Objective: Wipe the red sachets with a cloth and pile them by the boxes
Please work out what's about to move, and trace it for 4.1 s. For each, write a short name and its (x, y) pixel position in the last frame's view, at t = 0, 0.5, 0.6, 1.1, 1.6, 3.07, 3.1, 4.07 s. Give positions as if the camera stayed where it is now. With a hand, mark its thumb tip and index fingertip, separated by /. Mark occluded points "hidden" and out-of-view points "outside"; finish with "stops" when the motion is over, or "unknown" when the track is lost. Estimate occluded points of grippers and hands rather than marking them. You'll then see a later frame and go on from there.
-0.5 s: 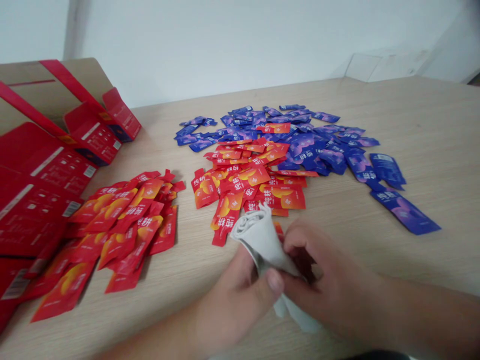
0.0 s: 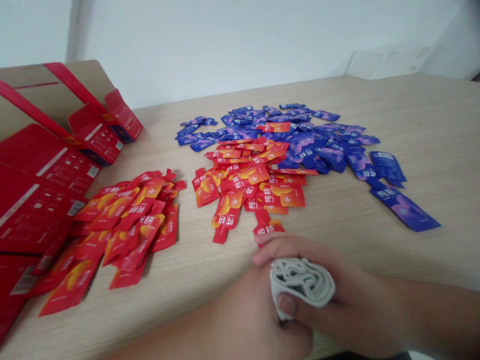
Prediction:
white cloth: (301, 282) (319, 222) (289, 243) (283, 250) (286, 228) (290, 253) (289, 253) hidden
red sachet: (269, 228) (269, 228) (276, 256) (274, 264) (274, 260) (271, 263) (270, 261) (269, 249)
left hand: (303, 323)/(334, 296) (308, 305)/(280, 230) (305, 299)/(266, 209) (295, 293)/(274, 212) (295, 297)/(268, 206) (291, 293)/(266, 213) (291, 293)/(265, 212) (284, 293)/(264, 213)
right hand: (288, 319)/(270, 279) (313, 237)/(307, 228) (300, 255)/(295, 252) (284, 255)/(268, 247) (283, 233)/(272, 226) (292, 260)/(274, 260) (291, 261)/(275, 261) unknown

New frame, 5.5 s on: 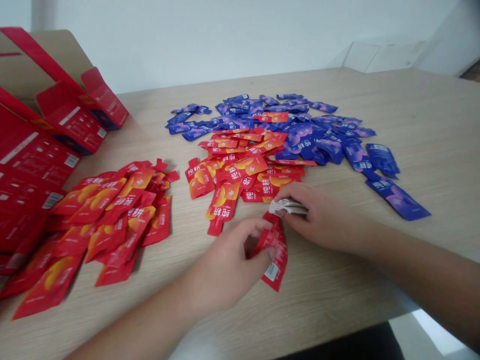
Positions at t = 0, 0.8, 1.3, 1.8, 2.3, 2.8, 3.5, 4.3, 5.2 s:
white cloth: (289, 208) (293, 206) (287, 243) (277, 229) (282, 219) (283, 255) (275, 210) (280, 233) (287, 248)
red sachet: (273, 252) (289, 234) (269, 233) (276, 248) (274, 243) (265, 236) (272, 242) (272, 245) (267, 236)
left hand: (272, 248)/(279, 229) (273, 249)/(274, 235) (279, 269)/(260, 209) (281, 276)/(258, 202) (283, 274)/(259, 201) (281, 271)/(266, 209) (281, 268)/(262, 205) (282, 271)/(262, 207) (275, 261)/(265, 209)
right hand: (286, 214)/(277, 207) (285, 209)/(280, 206) (289, 251)/(275, 247) (282, 233)/(264, 230) (282, 230)/(268, 224) (285, 261)/(275, 266) (279, 215)/(267, 210) (285, 237)/(268, 234) (285, 256)/(273, 257)

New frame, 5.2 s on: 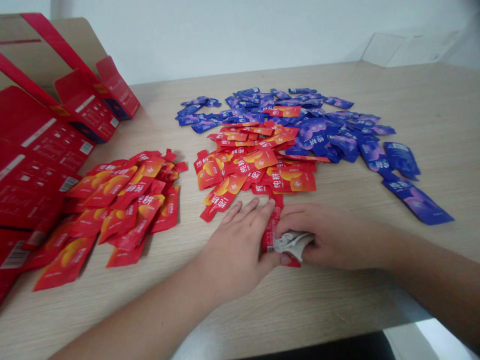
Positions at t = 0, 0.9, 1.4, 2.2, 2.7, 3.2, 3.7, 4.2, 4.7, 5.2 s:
white cloth: (294, 244) (285, 205) (293, 244) (296, 193) (314, 200) (308, 207) (310, 203) (326, 201) (324, 220) (321, 226)
red sachet: (275, 230) (279, 233) (273, 223) (272, 214) (245, 191) (110, 186) (104, 194) stops
red sachet: (294, 180) (294, 180) (294, 180) (294, 180) (294, 180) (294, 180) (294, 180) (280, 230) (278, 228) (279, 232)
left hand: (281, 257)/(272, 204) (284, 252)/(264, 197) (286, 254)/(260, 197) (273, 230)/(261, 209) (239, 210)/(241, 201) (129, 201)/(124, 186) (244, 210)/(239, 198) (258, 213)/(273, 215) (289, 238)/(276, 208) (306, 274)/(278, 198)
right hand: (292, 252)/(279, 252) (284, 211)/(272, 202) (299, 248)/(280, 247) (283, 193)/(278, 185) (296, 178)/(299, 172) (284, 192)/(283, 185) (289, 183)/(289, 177) (302, 167)/(305, 165) (292, 193)/(293, 186) (288, 199)/(287, 189)

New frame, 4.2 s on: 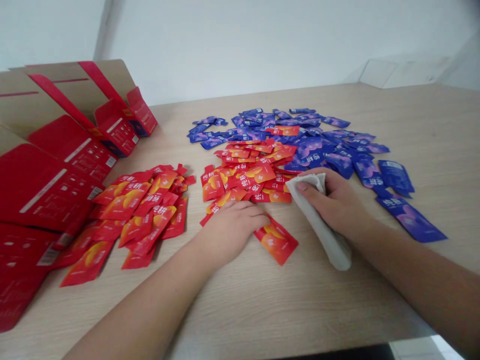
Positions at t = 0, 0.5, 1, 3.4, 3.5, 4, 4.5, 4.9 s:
white cloth: (319, 215) (315, 233) (313, 238) (298, 239) (294, 231) (285, 254) (284, 226) (296, 218)
red sachet: (275, 240) (274, 239) (276, 243) (270, 241) (270, 241) (271, 231) (277, 247) (276, 241)
left hand: (257, 224)/(271, 227) (286, 249)/(275, 220) (302, 285)/(277, 210) (278, 314)/(273, 319) (269, 251)/(259, 262) (282, 272)/(273, 207) (281, 276)/(270, 204) (286, 278)/(272, 205)
right hand: (297, 184)/(300, 181) (287, 207)/(288, 201) (283, 212)/(283, 203) (282, 230)/(278, 227) (280, 234)/(277, 228) (288, 259)/(271, 254) (287, 227)/(268, 219) (287, 213)/(280, 206)

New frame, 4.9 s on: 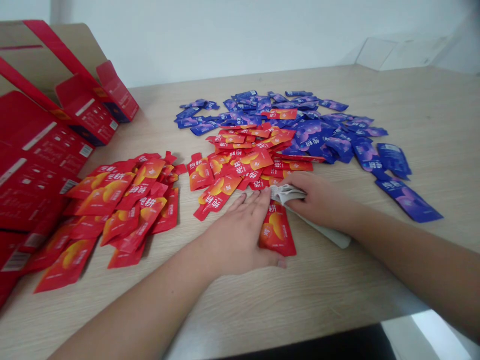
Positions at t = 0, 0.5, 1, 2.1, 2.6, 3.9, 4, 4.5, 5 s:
white cloth: (296, 205) (285, 240) (289, 205) (284, 211) (290, 213) (306, 194) (307, 193) (300, 198) (291, 223)
red sachet: (277, 230) (274, 214) (277, 231) (276, 234) (277, 235) (267, 207) (265, 201) (283, 223) (281, 231)
left hand: (288, 266)/(270, 193) (285, 259)/(275, 190) (288, 258)/(270, 190) (277, 257)/(266, 193) (280, 255)/(265, 190) (262, 234)/(272, 218) (257, 226)/(273, 205) (283, 235)/(270, 208) (288, 253)/(276, 193)
right hand: (287, 201)/(279, 194) (291, 241)/(280, 247) (286, 207)/(278, 205) (284, 214)/(271, 210) (288, 220)/(275, 210) (291, 180)/(292, 179) (290, 183)/(290, 180) (288, 196)/(285, 189) (294, 230)/(282, 228)

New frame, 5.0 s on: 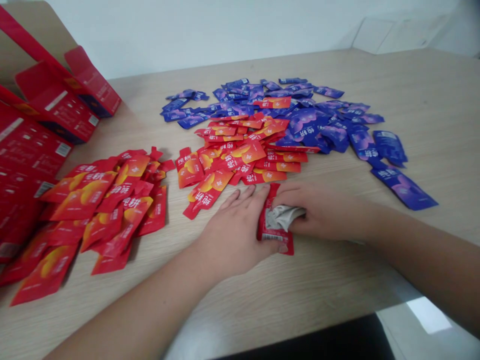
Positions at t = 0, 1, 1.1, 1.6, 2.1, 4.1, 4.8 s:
white cloth: (285, 217) (286, 230) (285, 228) (289, 189) (288, 223) hidden (310, 185)
red sachet: (275, 226) (271, 218) (271, 218) (278, 222) (273, 222) (273, 217) (273, 207)
left hand: (282, 248)/(269, 187) (280, 245)/(273, 189) (280, 245)/(273, 188) (282, 248)/(269, 188) (291, 251)/(268, 187) (288, 252)/(263, 189) (281, 224)/(280, 210)
right hand: (288, 225)/(275, 223) (290, 237)/(276, 231) (289, 236)/(274, 230) (289, 195)/(283, 189) (284, 231)/(275, 226) unknown

